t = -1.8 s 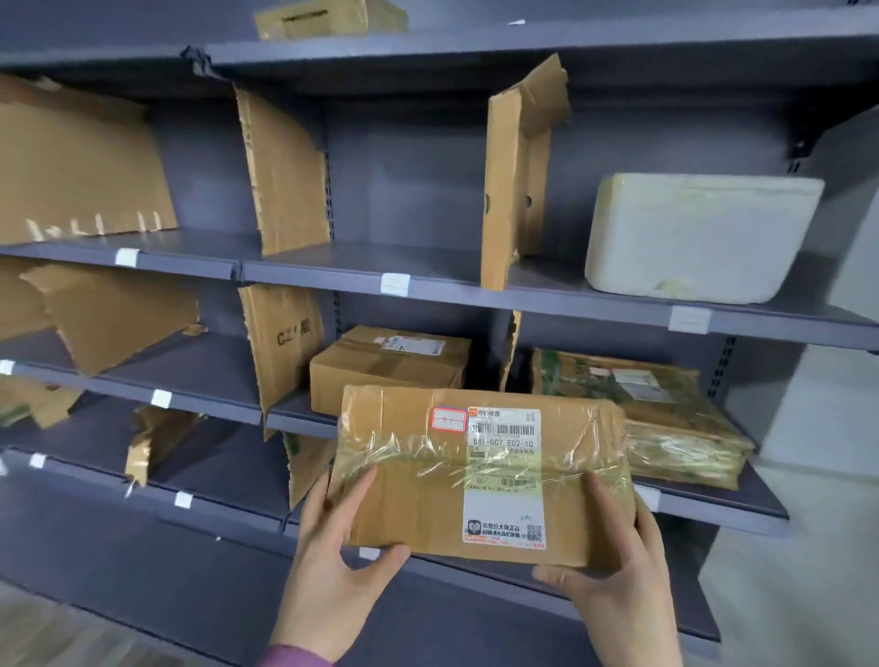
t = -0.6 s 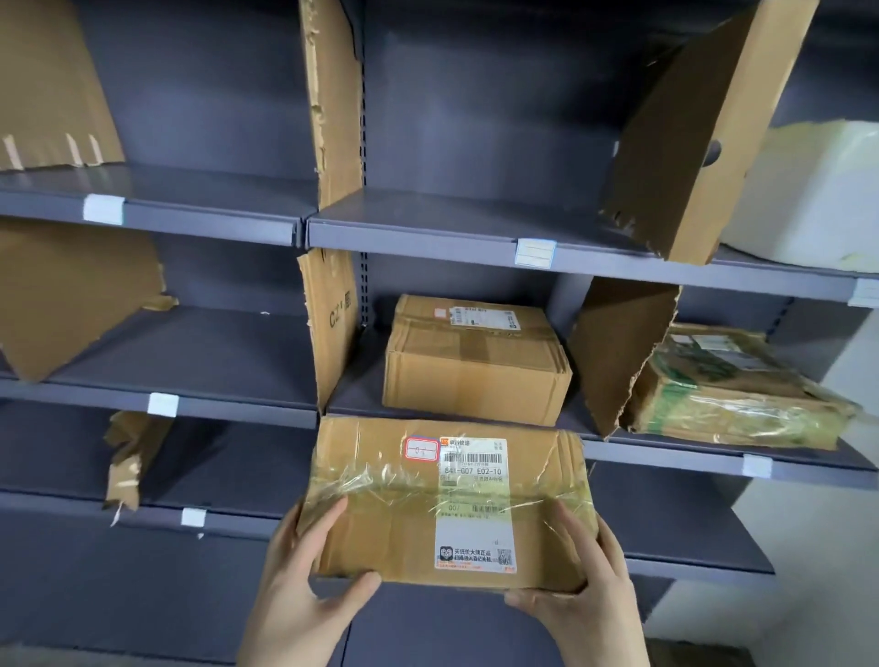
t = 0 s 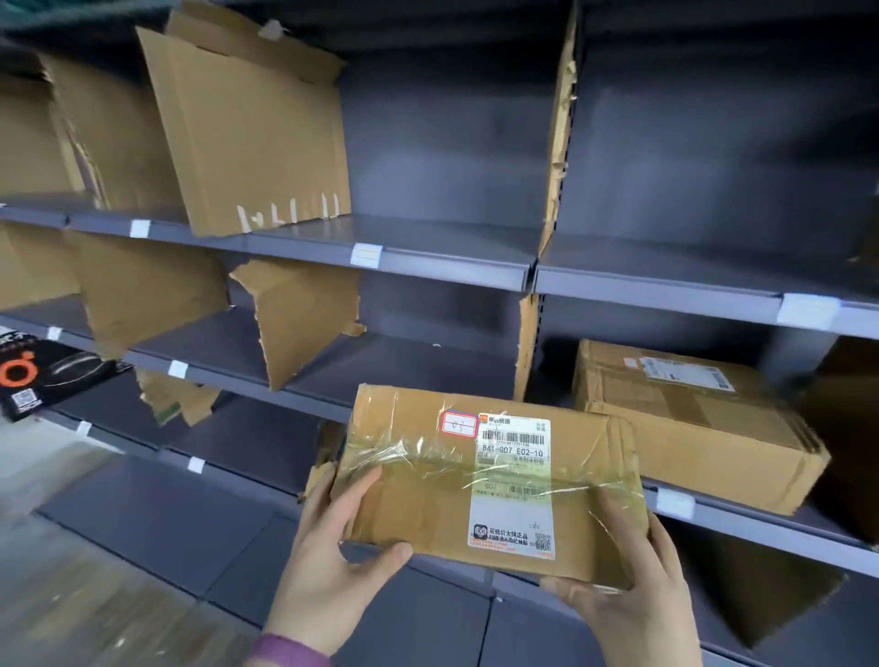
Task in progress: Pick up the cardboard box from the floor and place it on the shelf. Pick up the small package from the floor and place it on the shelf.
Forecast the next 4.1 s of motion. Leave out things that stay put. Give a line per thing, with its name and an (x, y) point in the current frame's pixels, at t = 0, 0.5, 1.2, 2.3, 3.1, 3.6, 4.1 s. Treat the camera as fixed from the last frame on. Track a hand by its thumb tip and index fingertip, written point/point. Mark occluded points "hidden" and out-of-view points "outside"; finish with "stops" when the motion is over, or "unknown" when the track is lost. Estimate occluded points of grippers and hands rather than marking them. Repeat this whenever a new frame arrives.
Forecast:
large taped cardboard box with shipping label: (492, 484) (274, 353) (242, 150) (355, 184) (366, 183) (345, 183) hidden
left hand: (410, 545)/(383, 463) (241, 413)/(230, 351) (185, 209)/(164, 143) (312, 234)/(276, 163) (330, 277)/(322, 224) (385, 297)/(385, 244) outside/(726, 628)
right hand: (529, 596)/(596, 482) (343, 469)/(398, 388) (308, 241)/(382, 155) (428, 244)/(451, 175) (422, 300)/(433, 248) (437, 333)/(456, 275) outside

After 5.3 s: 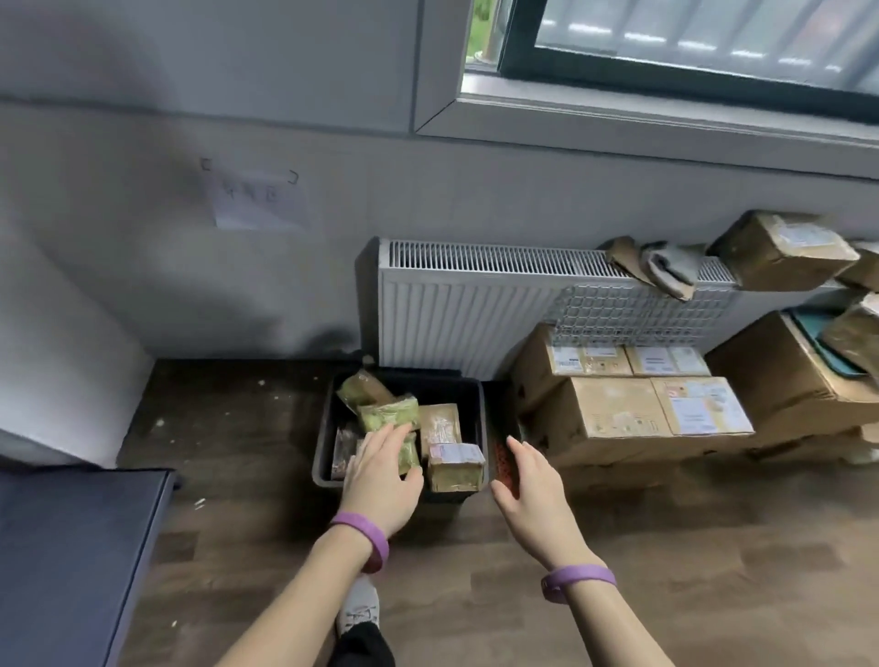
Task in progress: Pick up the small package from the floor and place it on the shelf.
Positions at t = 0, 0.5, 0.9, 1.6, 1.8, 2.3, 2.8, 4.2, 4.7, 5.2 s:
small narrow box with white label: (456, 466) (456, 466) (455, 462) (421, 330) (386, 275) (174, 151) outside hidden hidden hidden
left hand: (415, 459)/(407, 415) (440, 439)/(430, 421) (447, 467)/(435, 447) (439, 359)/(401, 338) (421, 334)/(366, 301) (298, 260)/(156, 236) outside unknown
right hand: (494, 476)/(508, 432) (475, 443)/(474, 423) (476, 466)/(474, 441) (443, 320)/(434, 298) (408, 259)/(386, 226) (237, 229)/(169, 89) (45, 381)/outside unknown

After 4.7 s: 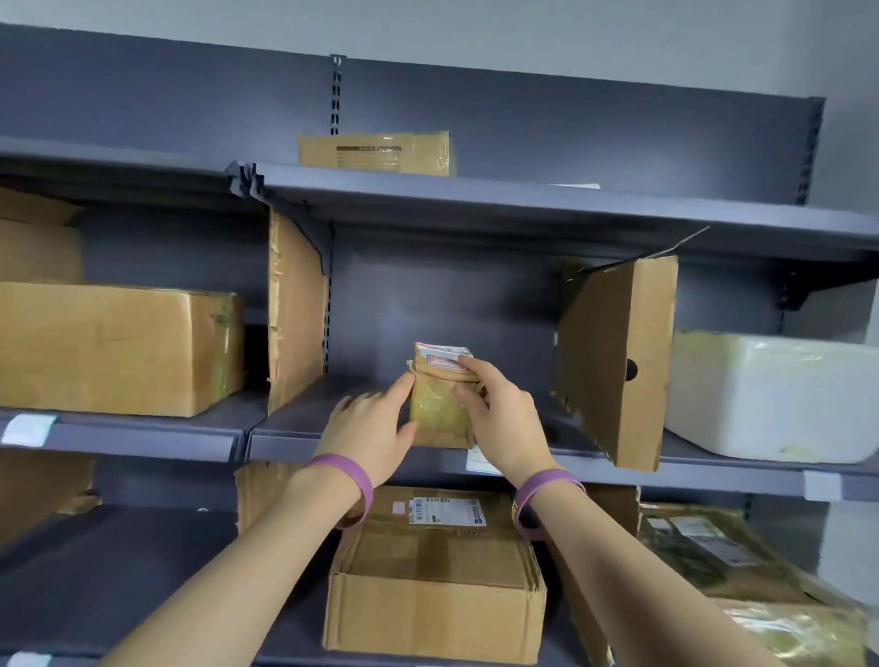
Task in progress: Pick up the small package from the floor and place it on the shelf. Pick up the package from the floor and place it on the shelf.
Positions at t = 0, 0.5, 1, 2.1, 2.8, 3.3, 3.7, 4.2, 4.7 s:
left hand: (411, 414)/(413, 366) (404, 450)/(418, 397) (417, 462)/(417, 405) unknown
right hand: (463, 386)/(457, 357) (453, 445)/(452, 399) (446, 457)/(451, 410) unknown

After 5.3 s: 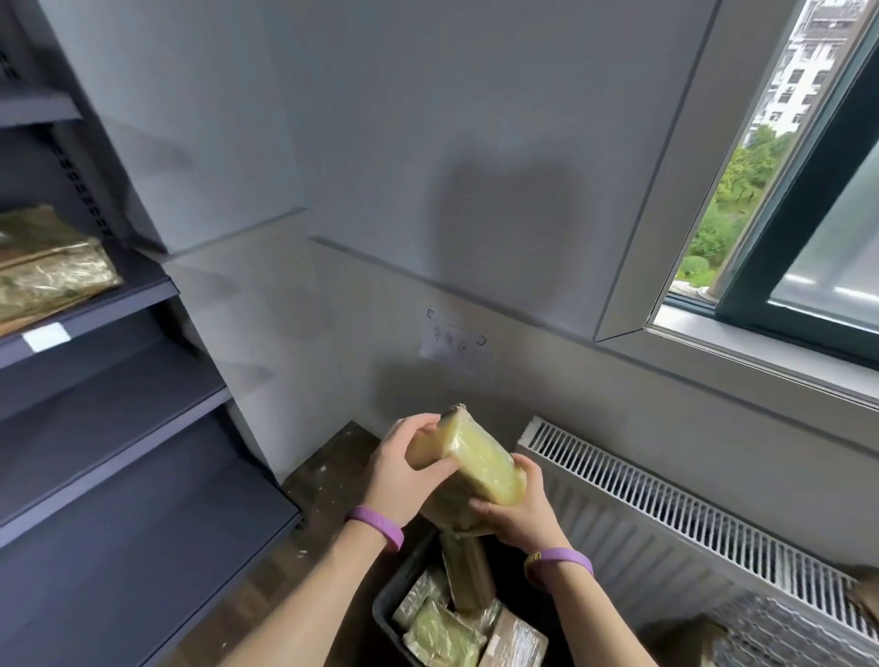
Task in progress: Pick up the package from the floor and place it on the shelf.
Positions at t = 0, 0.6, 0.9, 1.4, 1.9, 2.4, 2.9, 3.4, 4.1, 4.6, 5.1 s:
yellow-taped package with red sticker: (464, 469) (459, 472) (468, 474) (457, 474) (392, 471) (207, 541) outside outside hidden hidden hidden
left hand: (454, 460)/(443, 419) (422, 498)/(411, 429) (426, 458)/(407, 436) (443, 530)/(404, 456) (377, 503)/(340, 461) (170, 609)/(99, 574) outside unknown
right hand: (465, 507)/(506, 454) (474, 527)/(509, 461) (476, 530)/(514, 449) (490, 480)/(510, 439) (400, 506)/(432, 422) (208, 620)/(233, 481) outside outside unknown

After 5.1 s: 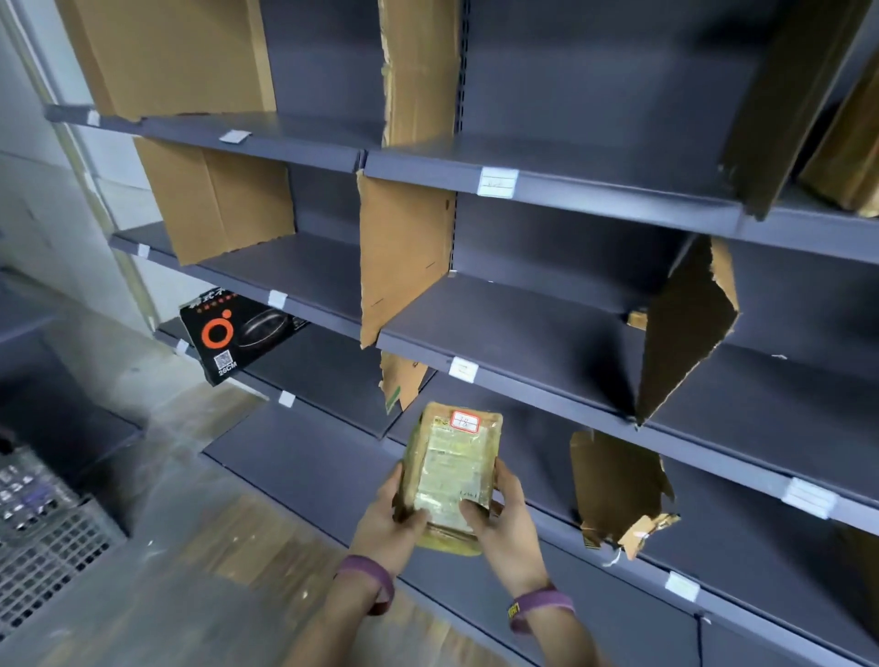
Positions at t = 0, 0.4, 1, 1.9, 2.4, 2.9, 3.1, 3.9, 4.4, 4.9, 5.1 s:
yellow-taped package with red sticker: (450, 474) (404, 427) (362, 448) (335, 466) (206, 410) (98, 372) (85, 352) (123, 311) (172, 307) stops
left hand: (424, 510)/(419, 459) (382, 457)/(383, 419) (347, 482)/(354, 445) (326, 496)/(328, 470) (202, 440)/(213, 420) (106, 398)/(104, 388) (89, 376)/(92, 368) (123, 335)/(131, 323) (170, 324)/(183, 315) (161, 327)/(176, 314) (160, 332)/(178, 310)
right hand: (462, 505)/(486, 459) (416, 460)/(437, 428) (370, 486)/(400, 437) (339, 495)/(363, 457) (198, 439)/(243, 409) (100, 419)/(144, 378) (88, 394)/(125, 358) (122, 348)/(154, 318) (175, 335)/(202, 311) (177, 342)/(183, 316) (179, 350)/(190, 323)

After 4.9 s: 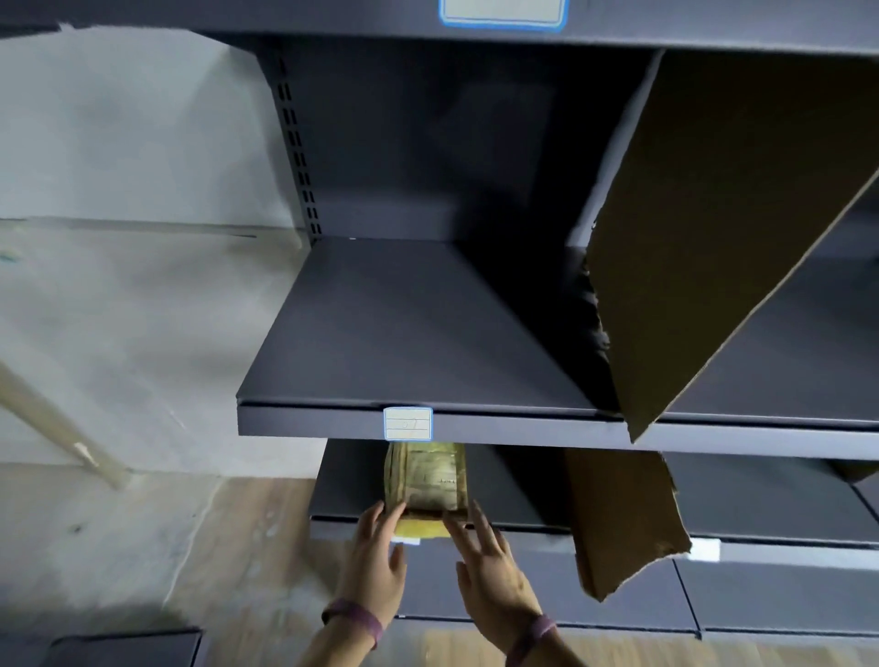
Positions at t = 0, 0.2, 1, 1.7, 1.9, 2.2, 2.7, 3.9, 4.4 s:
left hand: (400, 540)/(401, 495) (405, 551)/(407, 487) (493, 625)/(477, 549) outside outside outside unknown
right hand: (467, 557)/(442, 498) (475, 568)/(449, 502) (521, 646)/(531, 576) outside outside outside unknown

